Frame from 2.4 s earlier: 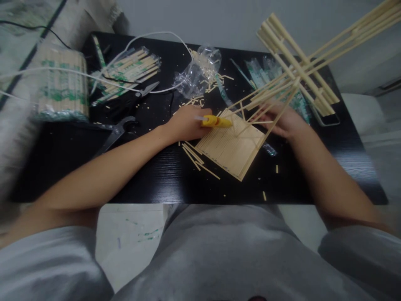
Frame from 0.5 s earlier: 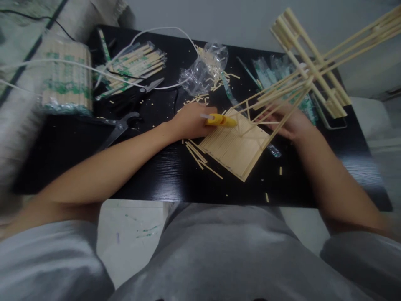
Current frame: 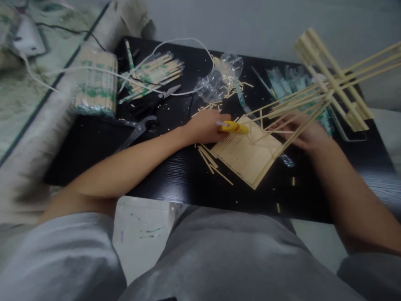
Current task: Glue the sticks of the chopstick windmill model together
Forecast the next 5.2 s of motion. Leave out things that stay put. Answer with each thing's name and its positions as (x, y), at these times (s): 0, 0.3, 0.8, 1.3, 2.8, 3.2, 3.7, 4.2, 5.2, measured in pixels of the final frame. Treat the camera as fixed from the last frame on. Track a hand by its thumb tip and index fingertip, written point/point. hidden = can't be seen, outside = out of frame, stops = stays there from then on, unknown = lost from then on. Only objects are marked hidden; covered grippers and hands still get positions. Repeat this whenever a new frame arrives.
yellow hot glue gun: (232, 127) (227, 128) (221, 129) (220, 127) (222, 128) (226, 127) (230, 127) stops
left hand: (223, 131)/(222, 128) (221, 131)/(217, 129) (218, 131)/(213, 131) (217, 129)/(212, 130) (220, 129)/(214, 129) (221, 131)/(217, 129) (223, 131)/(221, 129) (223, 131)/(222, 128) (224, 131)/(224, 127)

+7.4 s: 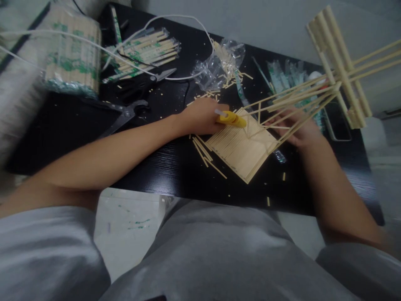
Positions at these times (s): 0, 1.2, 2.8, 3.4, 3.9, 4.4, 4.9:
yellow hot glue gun: (230, 119) (230, 118) (222, 122) (216, 119) stops
left hand: (221, 124)/(222, 119) (221, 124)/(221, 120) (216, 124)/(212, 123) (212, 121)/(208, 122) stops

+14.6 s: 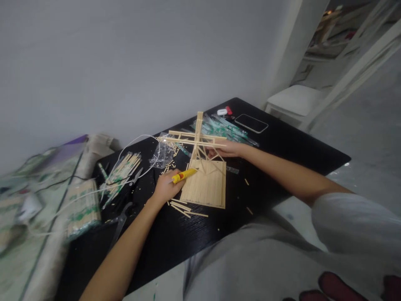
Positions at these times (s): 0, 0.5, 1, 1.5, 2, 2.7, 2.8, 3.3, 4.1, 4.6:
right hand: (201, 149)/(209, 148) (202, 149)/(208, 148) (203, 149)/(206, 148) (205, 149)/(206, 147) (205, 148)/(206, 146) (205, 148)/(206, 146) (205, 148)/(206, 147) (206, 148)/(206, 146) (210, 147)/(208, 147) (207, 148)/(209, 145)

